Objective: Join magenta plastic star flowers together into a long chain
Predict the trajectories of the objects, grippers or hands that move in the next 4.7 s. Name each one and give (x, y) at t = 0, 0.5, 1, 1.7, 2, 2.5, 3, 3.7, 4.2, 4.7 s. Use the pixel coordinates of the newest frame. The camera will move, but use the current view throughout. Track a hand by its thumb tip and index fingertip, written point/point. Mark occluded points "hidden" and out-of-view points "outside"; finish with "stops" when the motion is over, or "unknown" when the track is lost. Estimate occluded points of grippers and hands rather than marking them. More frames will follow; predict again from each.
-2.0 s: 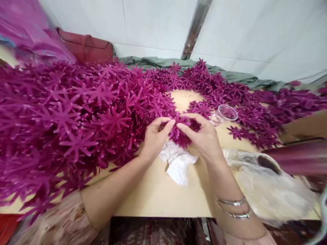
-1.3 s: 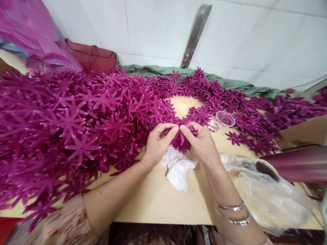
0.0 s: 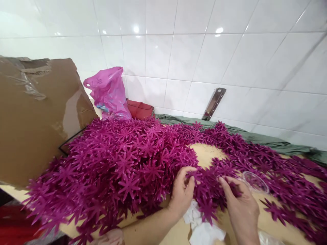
small stack of magenta star flowers: (195, 176) (198, 176) (203, 179) (200, 178) (191, 178) (190, 177) (192, 179) (208, 186) (205, 183) (210, 187)
left hand: (193, 177)/(196, 171) (196, 177)/(199, 174) (202, 182)/(202, 180) (197, 179)/(196, 181) (197, 176)/(194, 178) (196, 176)/(193, 178) (197, 180)/(195, 180) (206, 188)/(205, 187) (201, 183)/(200, 185) (205, 188)/(208, 186)
right hand: (221, 178)/(223, 178) (211, 179)/(211, 174) (205, 180)/(209, 188) (218, 177)/(218, 183) (231, 177)/(226, 181) (230, 180)/(228, 170) (228, 180)/(230, 183) (210, 188)/(212, 195) (235, 192)/(231, 188) (216, 190)/(217, 198)

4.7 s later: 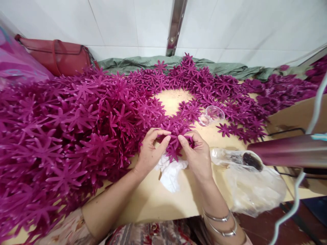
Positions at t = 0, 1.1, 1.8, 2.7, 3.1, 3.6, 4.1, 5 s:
small stack of magenta star flowers: (173, 135) (171, 136) (173, 139) (152, 131) (157, 132) (169, 136) stops
left hand: (168, 137)/(171, 134) (171, 139)/(168, 140) (173, 142)/(173, 141) (155, 130)/(157, 126) (159, 133)/(162, 128) (166, 137)/(169, 131) (167, 137)/(168, 138) (168, 137)/(170, 131)
right hand: (178, 135)/(180, 141) (175, 138)/(176, 134) (175, 139)/(181, 145) (196, 129)/(199, 124) (187, 133)/(187, 125) (179, 136)/(179, 133) (175, 138)/(179, 136) (178, 135)/(180, 141)

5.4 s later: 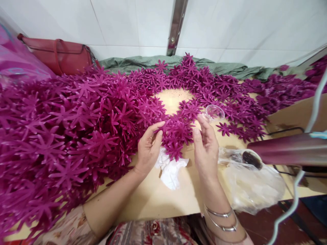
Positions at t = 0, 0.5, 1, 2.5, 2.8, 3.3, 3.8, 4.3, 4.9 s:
small stack of magenta star flowers: (157, 131) (172, 135) (174, 135) (170, 133) (170, 133) (173, 135) (173, 134) (175, 135) (163, 131)
left hand: (162, 132)/(163, 123) (172, 138)/(171, 133) (173, 139)/(171, 133) (173, 137)/(169, 127) (171, 135)/(169, 129) (173, 138)/(171, 133) (173, 138)/(171, 140) (175, 140)/(174, 136) (164, 131)/(164, 132)
right hand: (194, 129)/(198, 117) (176, 137)/(180, 125) (177, 136)/(177, 139) (199, 128)/(200, 125) (189, 131)/(191, 123) (177, 136)/(178, 138) (177, 136)/(176, 134) (176, 136)/(177, 140) (184, 133)/(184, 142)

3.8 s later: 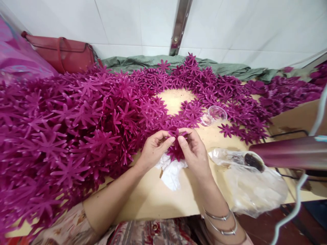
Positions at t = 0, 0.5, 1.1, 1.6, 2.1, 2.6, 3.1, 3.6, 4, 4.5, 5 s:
small stack of magenta star flowers: (175, 135) (177, 136) (165, 131) (174, 134) (176, 136) (173, 134) (176, 135) (165, 130) (166, 132) (171, 136) (171, 136)
left hand: (175, 139)/(173, 140) (177, 140)/(176, 136) (166, 131)/(166, 132) (174, 136)/(175, 137) (175, 139)/(174, 135) (171, 135)/(171, 135) (176, 140)/(172, 132) (168, 133)/(165, 131) (170, 133)/(166, 133) (174, 138)/(169, 137) (174, 138)/(169, 137)
right hand: (179, 136)/(178, 134) (178, 136)/(178, 141) (186, 133)/(186, 143) (180, 136)/(177, 134) (176, 138)/(180, 143) (180, 137)/(183, 139) (177, 137)/(184, 142) (188, 132)/(193, 132) (187, 132)/(192, 134) (186, 134)/(190, 141) (188, 132)/(187, 124)

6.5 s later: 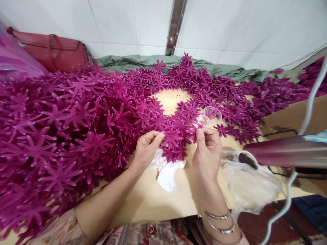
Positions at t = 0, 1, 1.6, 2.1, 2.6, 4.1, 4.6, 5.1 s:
small stack of magenta star flowers: (160, 135) (169, 151) (156, 135) (146, 131) (143, 126) (150, 128) stops
loose bunch of magenta star flowers: (175, 140) (172, 134) (177, 122) (165, 123) (162, 130) (166, 128) (166, 117) (165, 114)
left hand: (163, 134)/(164, 140) (176, 151)/(178, 154) (162, 135)/(160, 125) (152, 130)/(146, 119) (146, 134)/(133, 114) (148, 132)/(149, 123) stops
right hand: (199, 130)/(197, 131) (177, 137)/(173, 127) (183, 114)/(184, 109) (172, 115)/(174, 107) (186, 134)/(184, 129) (168, 139)/(167, 134) (178, 113)/(176, 108) (161, 142)/(168, 137)

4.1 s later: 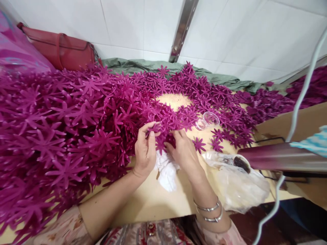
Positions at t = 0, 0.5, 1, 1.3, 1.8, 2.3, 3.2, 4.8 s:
small stack of magenta star flowers: (155, 129) (155, 129) (154, 130) (154, 130) (163, 132) (158, 130) (155, 131) hidden
loose bunch of magenta star flowers: (169, 130) (171, 119) (171, 116) stops
small clump of magenta star flowers: hidden hidden hidden hidden hidden (164, 137) (180, 127) (179, 140)
magenta plastic star flower: hidden hidden (167, 138) (178, 138) (202, 139) (202, 139) (202, 139) hidden
left hand: (153, 133)/(153, 124) (152, 132)/(152, 124) (152, 133)/(153, 124) (152, 132)/(153, 124) (162, 132)/(163, 127) (159, 131)/(158, 122) (161, 130)/(157, 123) unknown
right hand: (170, 141)/(169, 136) (181, 117)/(179, 112) (163, 144)/(169, 139) (180, 143)/(180, 137) (184, 135)/(187, 125) (159, 141)/(159, 129) (185, 131)/(181, 131) (198, 140)/(189, 140)

